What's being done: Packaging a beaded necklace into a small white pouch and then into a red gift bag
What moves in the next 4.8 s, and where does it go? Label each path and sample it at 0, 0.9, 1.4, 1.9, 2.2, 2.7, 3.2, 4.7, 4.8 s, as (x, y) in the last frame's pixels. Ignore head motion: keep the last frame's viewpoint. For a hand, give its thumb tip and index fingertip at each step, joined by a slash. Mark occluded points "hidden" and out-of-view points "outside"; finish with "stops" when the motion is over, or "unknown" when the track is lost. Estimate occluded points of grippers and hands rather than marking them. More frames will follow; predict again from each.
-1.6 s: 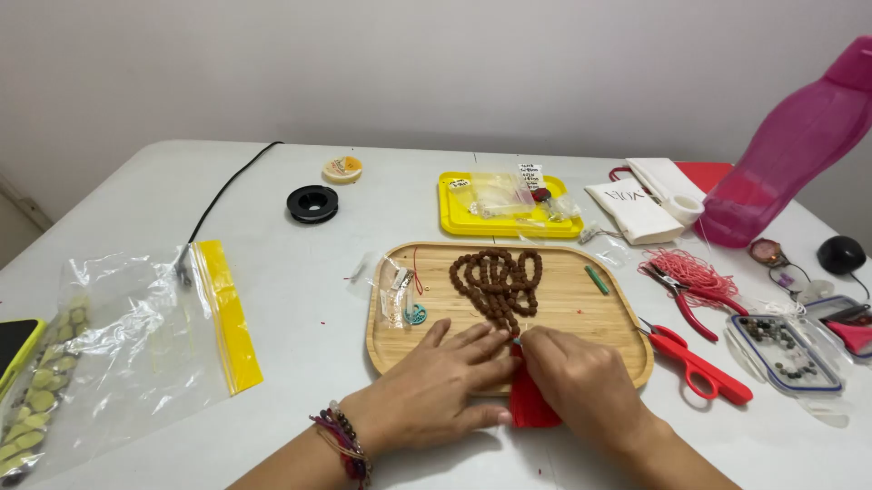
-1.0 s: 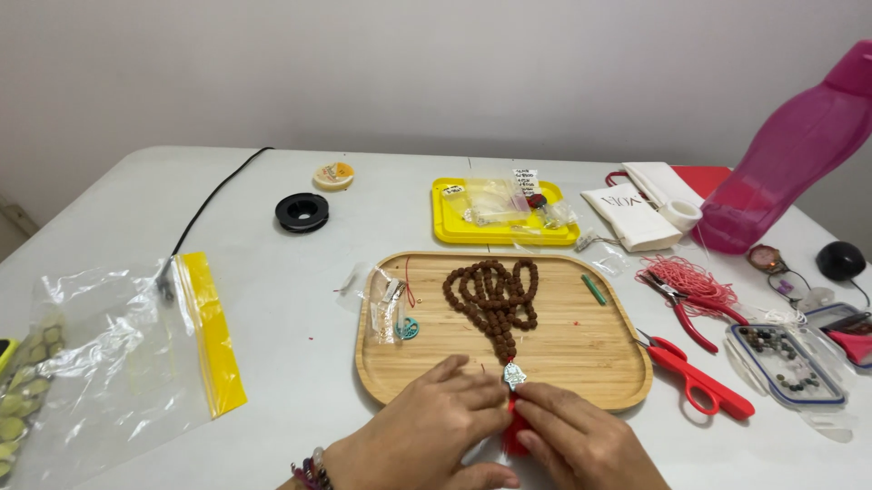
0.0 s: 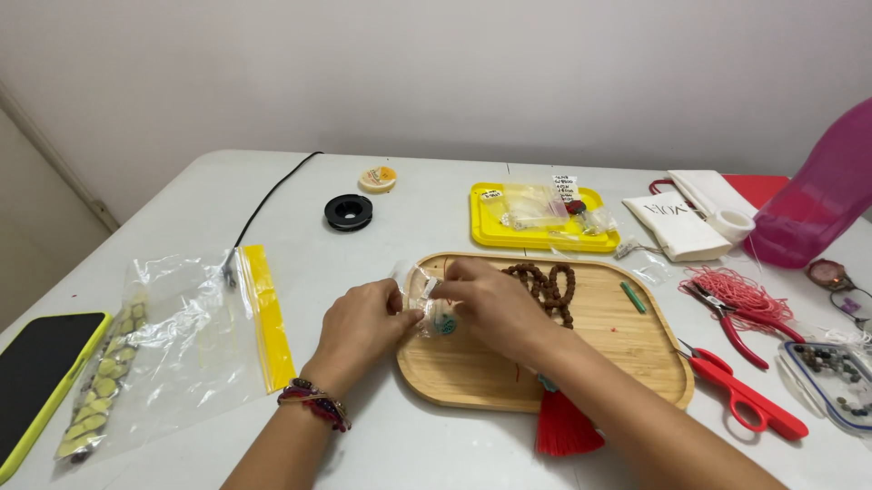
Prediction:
small clear plastic packet: (424, 299) (433, 288) (435, 287) (443, 300) (446, 299) (453, 302) (444, 301) (436, 294) (435, 295)
left hand: (418, 316)/(398, 316) (431, 321)/(427, 321) (428, 286)/(425, 302) (431, 292)/(435, 307) (436, 296)/(428, 257) (451, 308)/(449, 311) (438, 290)/(445, 303) (451, 313)/(435, 274) (449, 308)/(439, 279)
right hand: (458, 305)/(436, 296) (465, 296)/(461, 304) (474, 275)/(465, 278) (459, 315)/(456, 316) (472, 307)/(468, 308) (488, 294)/(482, 295) (478, 287)/(473, 286) (483, 301)/(479, 290) (479, 310)/(475, 305)

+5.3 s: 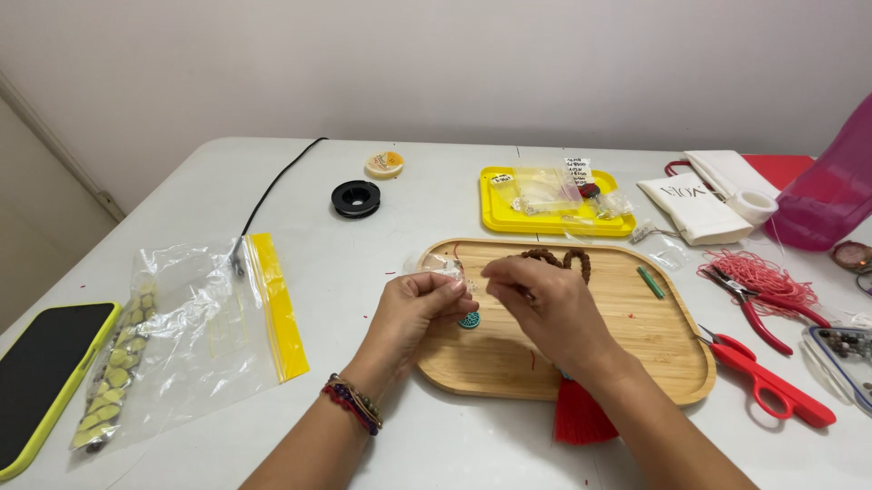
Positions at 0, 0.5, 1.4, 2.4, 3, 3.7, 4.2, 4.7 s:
small clear plastic packet: (461, 290) (473, 284) (484, 297) (484, 301) (493, 319) (499, 346) stops
left hand: (466, 288)/(467, 289) (477, 286)/(472, 292) (478, 307)/(492, 291) (483, 306)/(476, 301) (481, 305)/(485, 293) (482, 300)/(488, 298) (477, 298)/(475, 304) (471, 309)/(490, 301)
right hand: (495, 287)/(484, 274) (486, 295)/(476, 281) (490, 290)/(486, 272) (492, 285)/(491, 274) (498, 280)/(493, 271) (495, 281)/(494, 269) (500, 280)/(501, 263) (500, 277)/(501, 259)

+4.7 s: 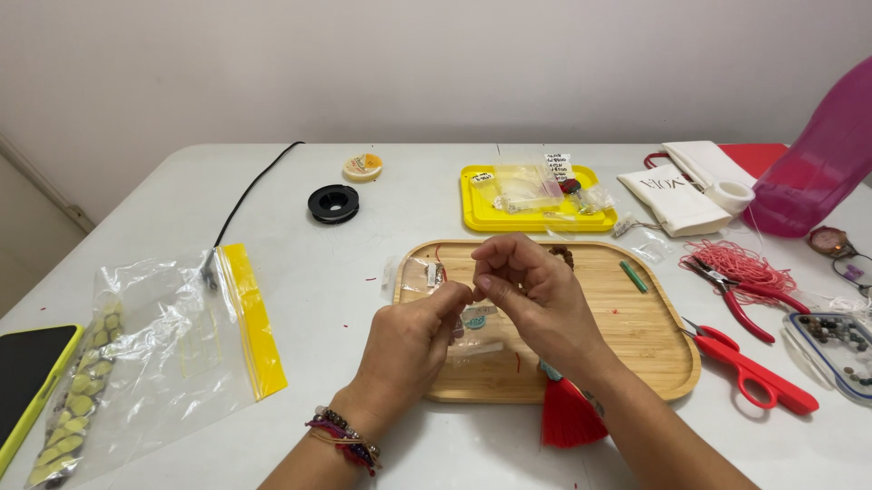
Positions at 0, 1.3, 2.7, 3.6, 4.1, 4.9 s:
small clear packet with silver charm: (416, 274) (416, 274) (416, 274) (394, 244) (383, 240) (456, 265)
left hand: (450, 314)/(468, 305) (470, 314)/(470, 310) (435, 262)/(414, 249) (399, 258)/(395, 253) (392, 246)/(389, 226) (462, 285)/(453, 284)
right hand: (477, 280)/(477, 262) (492, 308)/(460, 286) (471, 271)/(461, 267) (450, 236)/(446, 232) (435, 253)/(432, 252) (474, 276)/(474, 274)

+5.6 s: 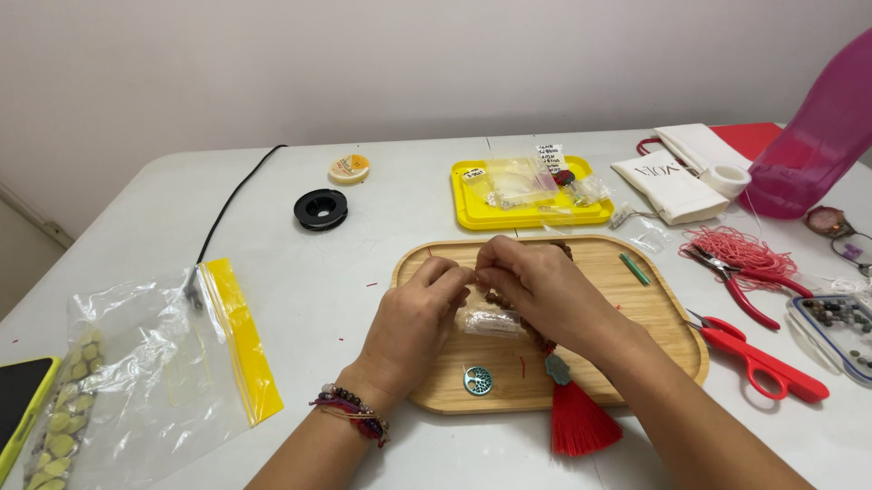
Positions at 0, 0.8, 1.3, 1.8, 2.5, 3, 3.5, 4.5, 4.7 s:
small clear plastic packet: (492, 323) (492, 323) (492, 323) (492, 323) (491, 275) (466, 300) (486, 183) (482, 205) (482, 205)
small clear packet with silver charm: (474, 280) (470, 286) (474, 283) (447, 276) (440, 293) (454, 308) (487, 188) (479, 202) hidden
round teal tree pendant: (477, 380) (477, 380) (477, 380) (477, 380) (477, 380) (477, 380) (477, 380) (484, 295) (490, 206)
left hand: (463, 291)/(475, 282) (466, 294)/(466, 290) (467, 311)/(458, 251) (439, 284)/(449, 260) (440, 274)/(430, 264) (458, 290)/(460, 280) (420, 271)/(390, 220) (400, 273)/(406, 251) (396, 270)/(404, 248)
right hand: (484, 276)/(485, 276) (478, 286)/(468, 285) (485, 277)/(482, 270) (480, 302)/(472, 276) (487, 271)/(491, 270) (456, 305)/(468, 268) (492, 194)/(495, 172) (491, 309)/(481, 291) (490, 215)/(490, 195)

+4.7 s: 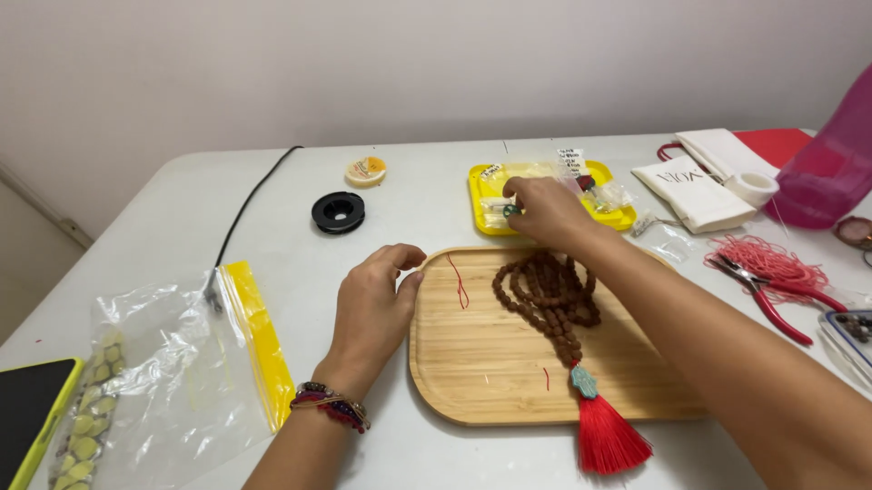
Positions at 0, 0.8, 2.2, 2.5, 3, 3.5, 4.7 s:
long red thread scrap: (459, 283) (446, 275) (391, 336) stops
short red thread scrap: (546, 378) (546, 378) (546, 378) (546, 378) (562, 401) hidden (547, 396)
left hand: (417, 276)/(425, 254) (378, 246)/(384, 228) (539, 345)/(528, 322) (558, 433)/(545, 391) (558, 418)/(552, 417) (583, 411)/(575, 405) (536, 389)/(536, 398)
right hand: (510, 219)/(509, 199) (452, 275)/(459, 279) (679, 337)/(671, 330) (677, 339)/(668, 332) (638, 318)/(641, 321) (669, 311)/(668, 316) (668, 305)/(664, 310)

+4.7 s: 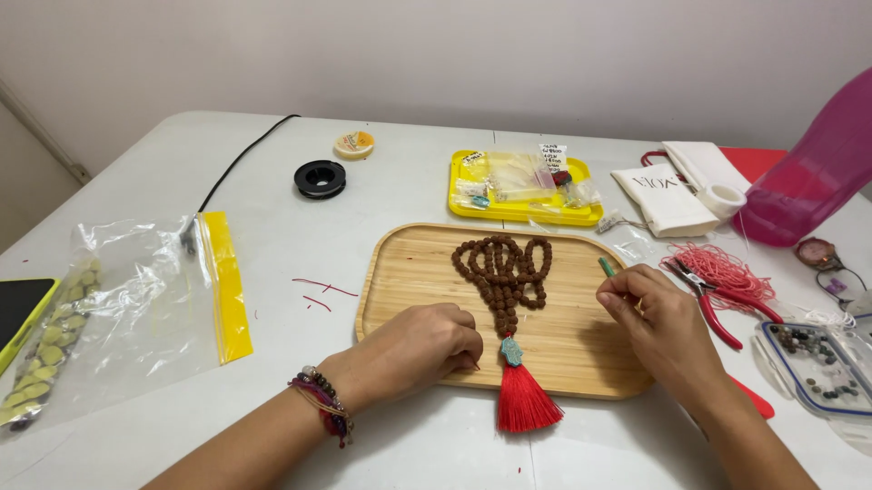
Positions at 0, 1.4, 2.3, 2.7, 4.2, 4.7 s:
brown bead necklace with red tassel: (504, 299) (504, 299) (504, 299) (525, 294) (513, 372) (513, 372)
small white cloth pouch: (665, 200) (665, 200) (665, 200) (665, 200) (695, 96) (436, 254)
short red thread scrap: (477, 366) (282, 281) stops
left hand: (467, 358)/(465, 366) (419, 385)/(425, 314) (351, 210)/(357, 218) (541, 281)/(534, 243) (476, 282)/(485, 224) (445, 325)/(429, 188)
right hand: (604, 296)/(601, 301) (522, 399)/(541, 329) (563, 306)/(559, 306) (406, 413)/(478, 323) (714, 127)/(734, 68) (477, 267)/(442, 206)

